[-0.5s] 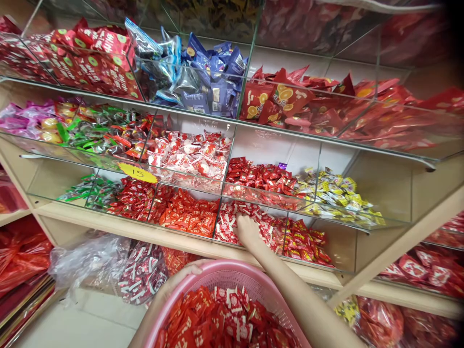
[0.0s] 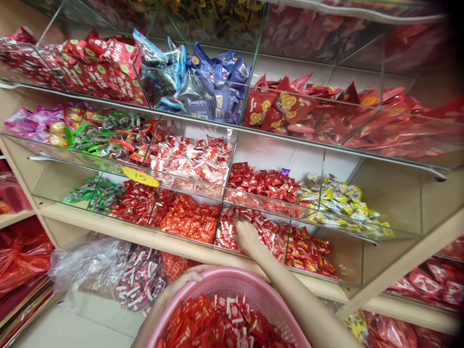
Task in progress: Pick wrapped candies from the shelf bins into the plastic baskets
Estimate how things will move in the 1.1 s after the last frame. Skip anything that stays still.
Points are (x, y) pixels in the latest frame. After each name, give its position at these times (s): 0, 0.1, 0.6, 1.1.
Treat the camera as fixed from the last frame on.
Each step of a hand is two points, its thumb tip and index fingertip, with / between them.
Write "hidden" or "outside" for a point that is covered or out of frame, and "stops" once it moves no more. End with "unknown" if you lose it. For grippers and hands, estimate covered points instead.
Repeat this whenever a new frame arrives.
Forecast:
right hand: (240, 233)/(235, 226) (240, 233)/(235, 225) (237, 233)/(238, 227) (221, 240)/(226, 237)

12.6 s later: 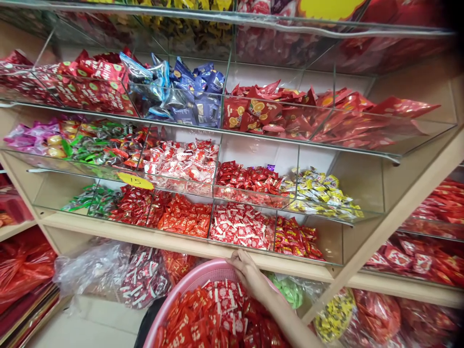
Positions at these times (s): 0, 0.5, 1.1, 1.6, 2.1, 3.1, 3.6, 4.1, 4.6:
pink plastic basket of red candies: (220, 312) (219, 312) (225, 311) (230, 313) (229, 312) (230, 307) stops
right hand: (232, 265)/(224, 266) (232, 264)/(224, 265) (232, 266)/(225, 267) (259, 234)/(258, 231) (260, 221)/(258, 220) unknown

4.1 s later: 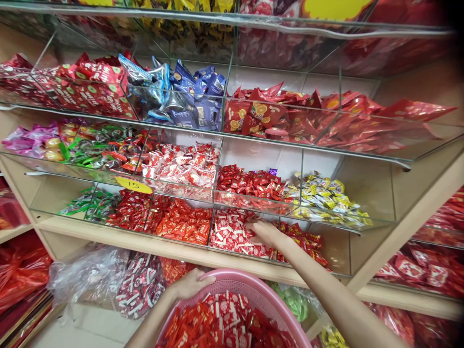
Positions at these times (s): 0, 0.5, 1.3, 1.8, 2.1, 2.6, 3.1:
pink plastic basket of red candies: (232, 319) (232, 321) (232, 323) (231, 324) (231, 325) (231, 339) (228, 340)
handful of red-and-white wrapped candies: hidden hidden hidden hidden (248, 243) (252, 241) (239, 315)
right hand: (252, 239)/(251, 234) (249, 238)/(253, 234) (248, 245)/(247, 238) (243, 246)/(249, 242) (235, 249)/(243, 241) (242, 243)/(247, 236) (244, 333)/(236, 315)

